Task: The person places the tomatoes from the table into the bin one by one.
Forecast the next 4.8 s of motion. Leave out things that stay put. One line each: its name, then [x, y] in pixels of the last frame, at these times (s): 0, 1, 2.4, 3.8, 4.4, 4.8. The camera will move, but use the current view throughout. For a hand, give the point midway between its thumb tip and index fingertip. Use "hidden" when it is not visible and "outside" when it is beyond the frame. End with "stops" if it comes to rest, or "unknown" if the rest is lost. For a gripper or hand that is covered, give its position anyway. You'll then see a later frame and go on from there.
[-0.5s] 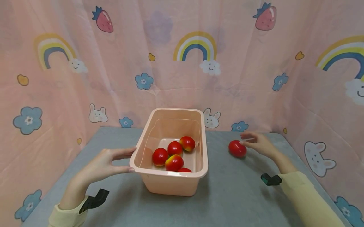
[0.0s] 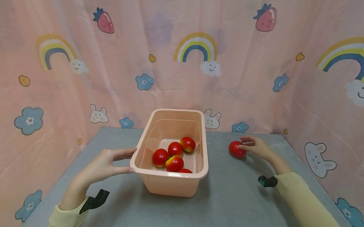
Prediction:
red tomato: [238, 149] [237, 150] [239, 150] [237, 149] [234, 146] [230, 142]
right hand: [244, 142] [242, 145] [246, 145] [243, 144] [240, 143] [235, 140]

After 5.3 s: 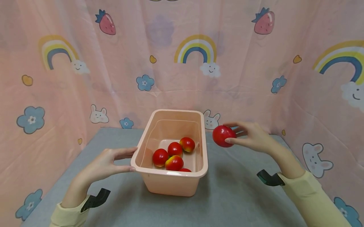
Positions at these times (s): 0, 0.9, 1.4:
red tomato: [224, 136] [209, 130] [191, 143]
right hand: [230, 134] [215, 128] [205, 127]

